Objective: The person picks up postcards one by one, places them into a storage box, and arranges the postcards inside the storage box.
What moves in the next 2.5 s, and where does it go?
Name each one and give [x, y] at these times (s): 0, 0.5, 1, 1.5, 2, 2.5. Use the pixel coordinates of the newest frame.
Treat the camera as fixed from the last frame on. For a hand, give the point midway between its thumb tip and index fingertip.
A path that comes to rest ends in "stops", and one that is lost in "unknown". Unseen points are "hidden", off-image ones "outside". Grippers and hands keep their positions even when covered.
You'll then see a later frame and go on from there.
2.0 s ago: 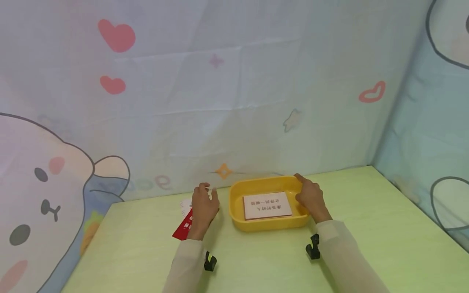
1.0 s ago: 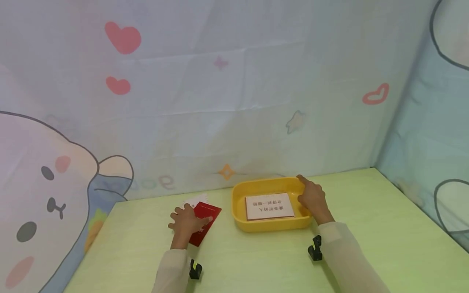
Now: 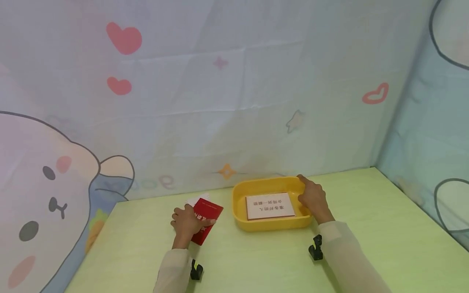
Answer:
red postcard with white text: [203, 217] [203, 214] [204, 211] [204, 208] [207, 198] [209, 195]
left hand: [211, 210] [210, 205] [209, 193] [207, 190] [209, 189] [210, 186]

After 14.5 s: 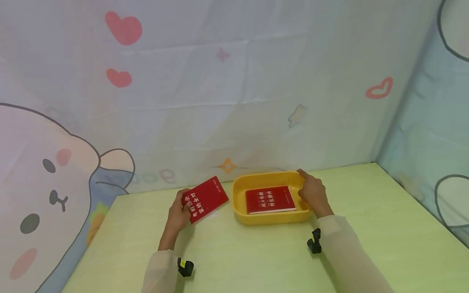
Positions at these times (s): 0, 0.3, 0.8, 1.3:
red postcard with white text: [205, 199] [207, 197] [206, 191] [204, 186]

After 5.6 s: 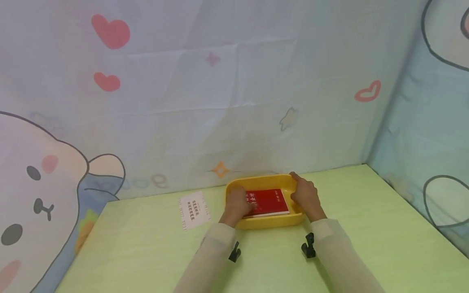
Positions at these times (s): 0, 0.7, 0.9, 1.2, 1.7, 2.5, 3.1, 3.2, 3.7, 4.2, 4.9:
left hand: [257, 198] [257, 200] [257, 201] [258, 202] [256, 201] [256, 200] [257, 201] [256, 200] [257, 186] [250, 181] [225, 173]

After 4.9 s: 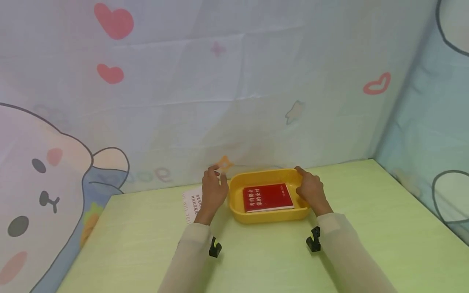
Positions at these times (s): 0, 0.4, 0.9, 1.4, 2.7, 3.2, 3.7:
left hand: [229, 168] [220, 178] [210, 185] [207, 190] [209, 197] stops

